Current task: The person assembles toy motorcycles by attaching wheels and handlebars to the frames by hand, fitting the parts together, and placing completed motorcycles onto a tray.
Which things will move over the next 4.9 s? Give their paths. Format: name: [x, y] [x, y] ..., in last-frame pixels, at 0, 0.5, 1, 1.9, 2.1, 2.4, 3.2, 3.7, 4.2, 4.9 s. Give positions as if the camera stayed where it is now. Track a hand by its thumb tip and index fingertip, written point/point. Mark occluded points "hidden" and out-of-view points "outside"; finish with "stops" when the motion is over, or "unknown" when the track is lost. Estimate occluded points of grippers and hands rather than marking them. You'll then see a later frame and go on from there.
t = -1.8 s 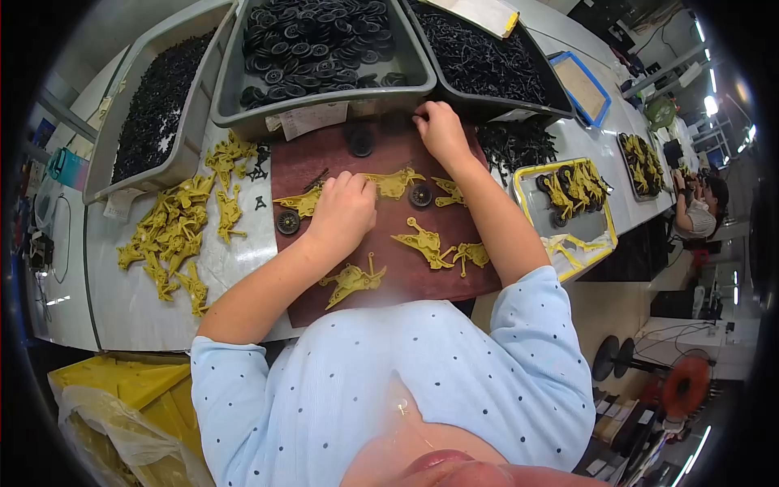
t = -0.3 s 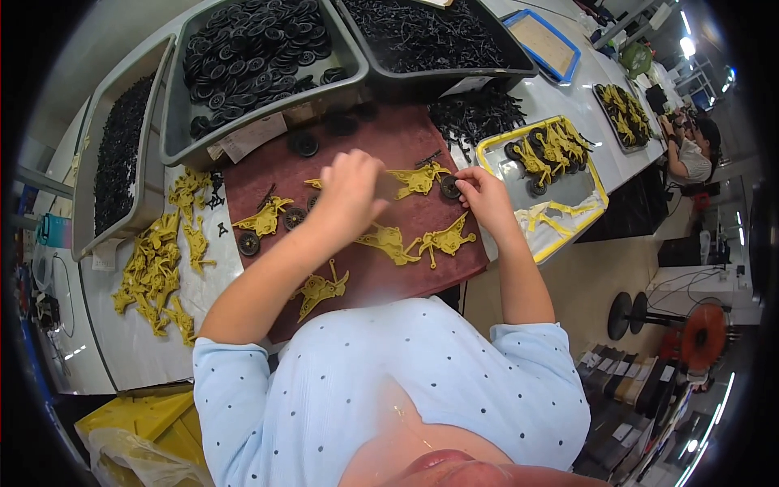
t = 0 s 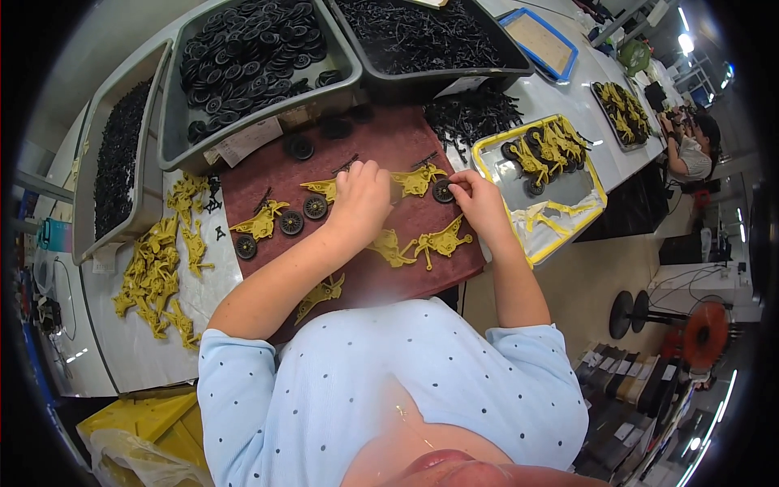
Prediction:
left hand: [385, 208]/[386, 180] [395, 218]/[394, 189] [389, 216]/[386, 193] [268, 227]/[271, 217] [212, 236]/[210, 226] [235, 234]/[228, 226] [262, 252]/[262, 226] [268, 250]/[268, 224] [267, 247]/[269, 223] [266, 243]/[262, 228]

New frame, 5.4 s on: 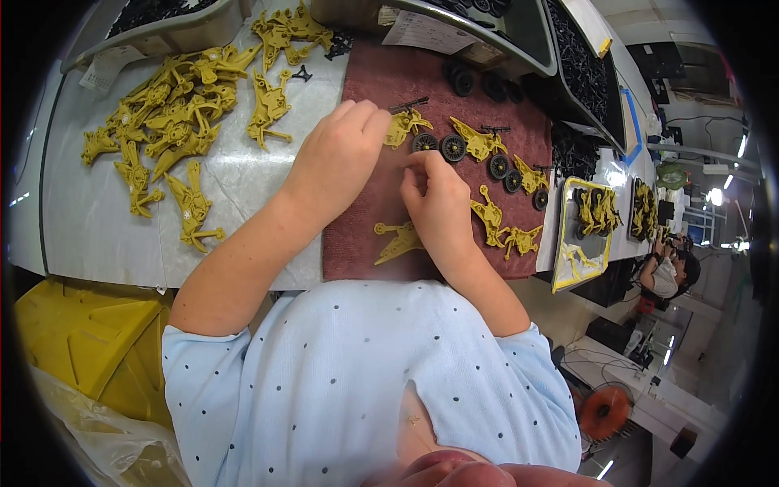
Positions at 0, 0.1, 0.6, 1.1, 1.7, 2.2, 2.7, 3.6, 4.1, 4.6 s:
left hand: [377, 142]/[380, 129] [383, 168]/[386, 158] [374, 150]/[385, 113] [377, 145]/[383, 120] [384, 143]/[383, 135] [385, 144]/[383, 129] [386, 142]/[383, 130] [387, 138]/[397, 110] [461, 152]/[466, 140] [458, 152]/[461, 142]
right hand: [408, 174]/[416, 165] [409, 179]/[417, 169] [405, 161]/[409, 154] [402, 158]/[407, 152] [398, 155]/[406, 154] [410, 150]/[417, 149] [404, 151]/[410, 152] [475, 174]/[479, 169] stops

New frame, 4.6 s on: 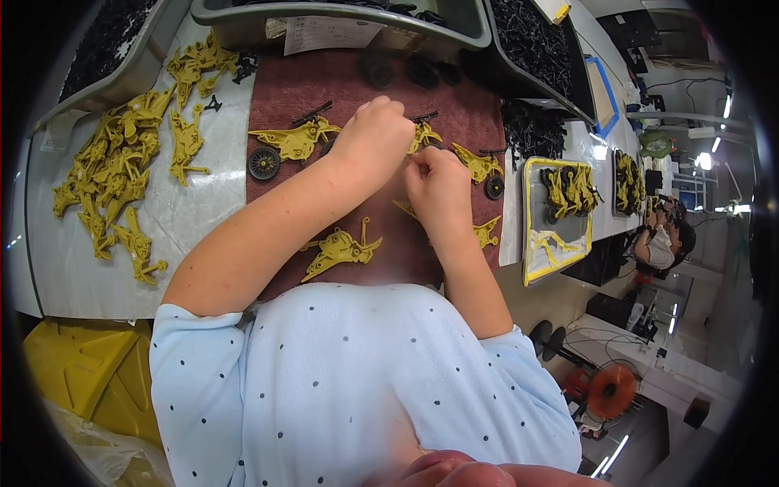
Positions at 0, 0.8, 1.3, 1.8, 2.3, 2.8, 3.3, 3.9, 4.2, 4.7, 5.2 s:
left hand: [390, 149]/[392, 138] [393, 142]/[393, 133] [396, 137]/[397, 134] [415, 124]/[417, 113] [404, 138]/[406, 127] [431, 156]/[445, 138] [453, 169]/[466, 151] [452, 171]/[454, 157] [456, 172]/[453, 162] [456, 171]/[454, 162] [472, 158]/[479, 141]
right hand: [412, 166]/[416, 162] [411, 161]/[417, 156] [383, 84]/[373, 71] [268, 68]/[269, 68] [329, 74]/[331, 69] [496, 193]/[498, 195] [486, 198]/[488, 188] [471, 188]/[475, 184] [470, 188]/[474, 185] [475, 194]/[479, 185] [466, 250]/[472, 217]

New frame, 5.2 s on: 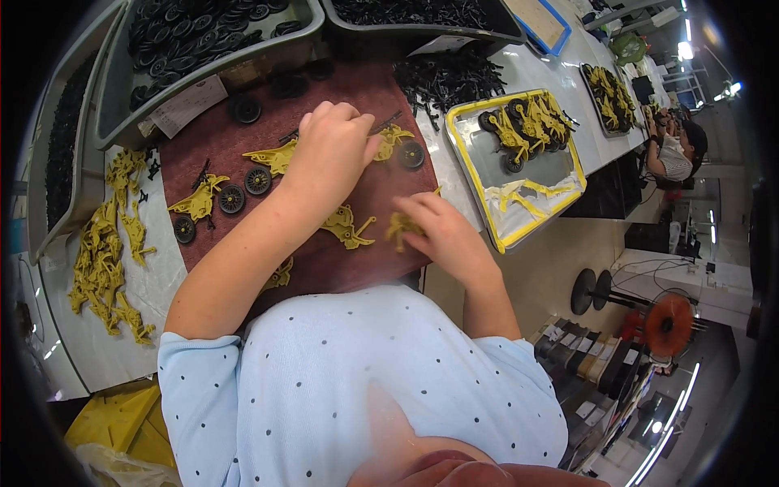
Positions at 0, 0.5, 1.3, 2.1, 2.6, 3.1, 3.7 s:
yellow motorcycle frame half: [407, 224] [428, 176] [397, 141] [388, 142] [388, 139] [388, 136] [382, 140]
left hand: [369, 142]/[369, 121] [399, 212]/[407, 164] [373, 160]/[377, 133] [360, 164]/[365, 137] [363, 166]/[366, 141] [369, 159]/[365, 154] [366, 167]/[360, 133]
right hand: [410, 237]/[397, 202] [439, 185]/[434, 146] [418, 144]/[423, 125] [391, 150]/[408, 132] [380, 152]/[402, 131] [377, 157]/[407, 138] [369, 156]/[385, 139]

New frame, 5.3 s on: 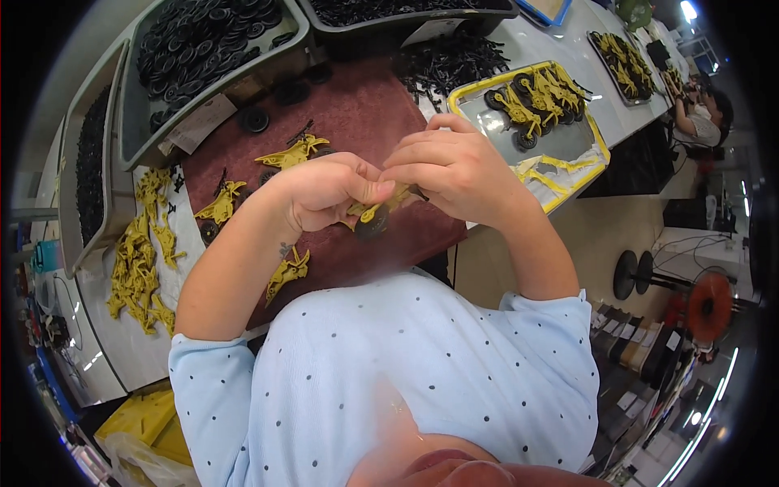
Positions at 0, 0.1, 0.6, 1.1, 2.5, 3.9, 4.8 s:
yellow toy motorcycle: [382, 205] [377, 205] [373, 222] [377, 139] [349, 199] [352, 184] [336, 205]
black toy wheel: hidden hidden hidden [405, 105] [355, 197] [382, 182] [375, 161]
left hand: [389, 185]/[398, 197] [388, 186]/[398, 198] [395, 202]/[396, 218] [388, 165]/[386, 136] [367, 216]/[372, 195] [352, 189]/[356, 153] [341, 164]/[350, 154]
right hand: [409, 188]/[397, 178] [407, 190]/[396, 180] [407, 202]/[396, 193] [398, 169]/[400, 146] [363, 234]/[373, 205] [378, 212]/[389, 188] [383, 219]/[386, 212]

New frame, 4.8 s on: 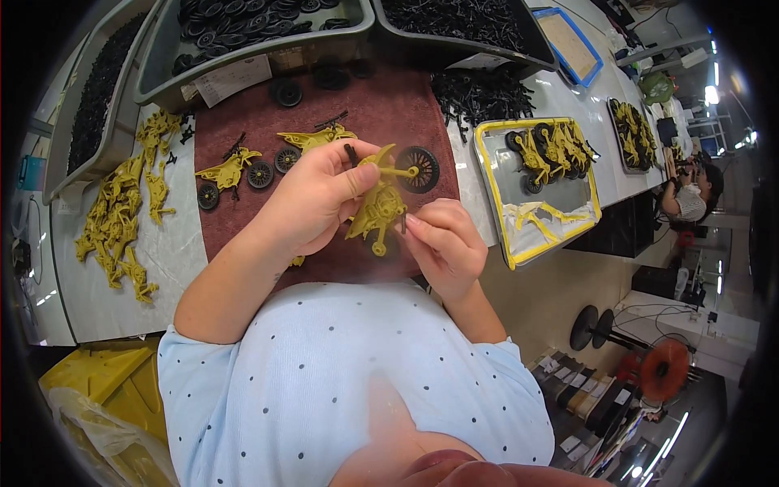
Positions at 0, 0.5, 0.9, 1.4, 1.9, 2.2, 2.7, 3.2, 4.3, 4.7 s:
yellow toy motorcycle: [382, 202] [424, 149] stops
yellow motorcycle frame half: [371, 222] [371, 222] [364, 212] [340, 155] [325, 140] [324, 142] [326, 141] [333, 138] [324, 145] [308, 142]
black toy wheel: [416, 169] [459, 145] [451, 145] stops
left hand: [378, 163]/[386, 156] [355, 182]/[356, 154] [332, 221]/[347, 208] [318, 175]/[322, 147] [301, 162]/[311, 131] [303, 162]/[309, 135] [304, 162]/[311, 135] [309, 160]/[319, 137] [314, 164]/[315, 134] [312, 167]/[301, 133]
right hand: [401, 227]/[409, 221] [441, 164]/[443, 162] [459, 164]/[464, 154] [361, 153]/[369, 137] [338, 148]/[355, 126] [338, 150]/[353, 131] [325, 150]/[352, 124] [323, 149]/[358, 123] [348, 140]/[373, 123] [334, 176]/[339, 163]

